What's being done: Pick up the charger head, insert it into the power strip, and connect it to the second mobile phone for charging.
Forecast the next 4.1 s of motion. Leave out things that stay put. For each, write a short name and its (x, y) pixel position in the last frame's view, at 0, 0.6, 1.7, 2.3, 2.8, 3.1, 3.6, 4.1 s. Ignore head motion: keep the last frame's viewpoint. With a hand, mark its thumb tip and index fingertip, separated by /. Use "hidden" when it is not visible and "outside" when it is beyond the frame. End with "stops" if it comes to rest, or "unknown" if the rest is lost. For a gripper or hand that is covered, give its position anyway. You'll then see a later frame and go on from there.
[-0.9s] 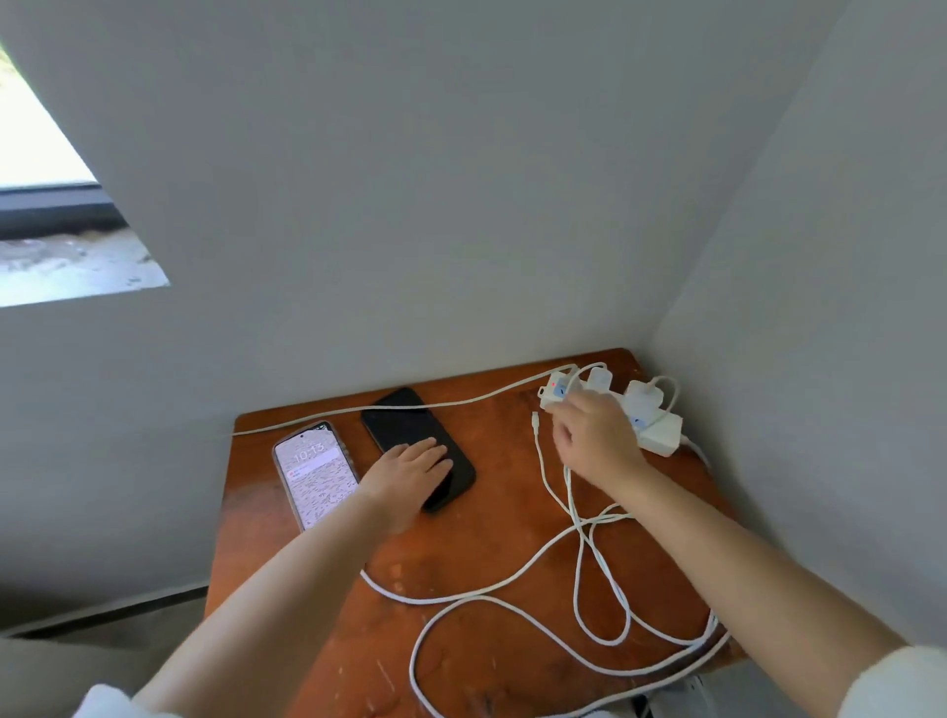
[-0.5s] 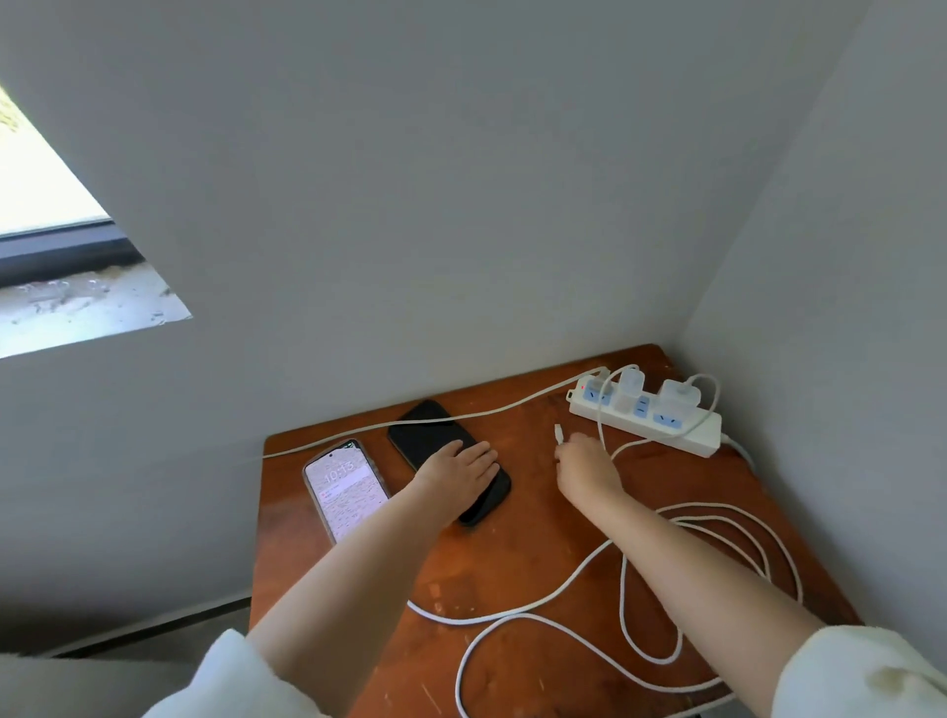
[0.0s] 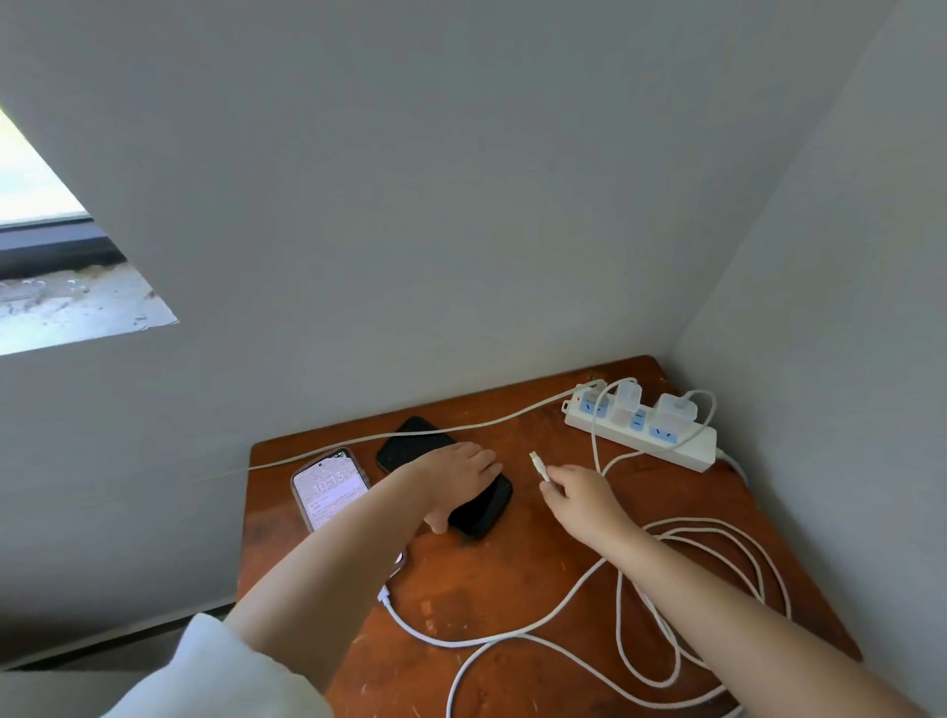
black smartphone in dark case: (444, 475) (446, 482) (450, 496) (453, 500) (451, 501) (455, 494) (456, 473) (455, 472)
white charging cable: (545, 472) (524, 501) (524, 511) (524, 517) (521, 533) (518, 548) (508, 544) (508, 544)
left hand: (442, 519)/(502, 457) (457, 528)/(481, 431) (469, 536)/(497, 444) (473, 540)/(501, 448) (468, 547)/(505, 462) (449, 535)/(513, 476) (454, 505)/(513, 463) (479, 564)/(435, 522)
right hand: (541, 476)/(541, 489) (527, 498)/(508, 466) (531, 538)/(533, 535) (531, 537)/(533, 532) (526, 552)/(526, 550) (530, 579)/(531, 569) (527, 566)/(530, 516) (525, 567)/(533, 516)

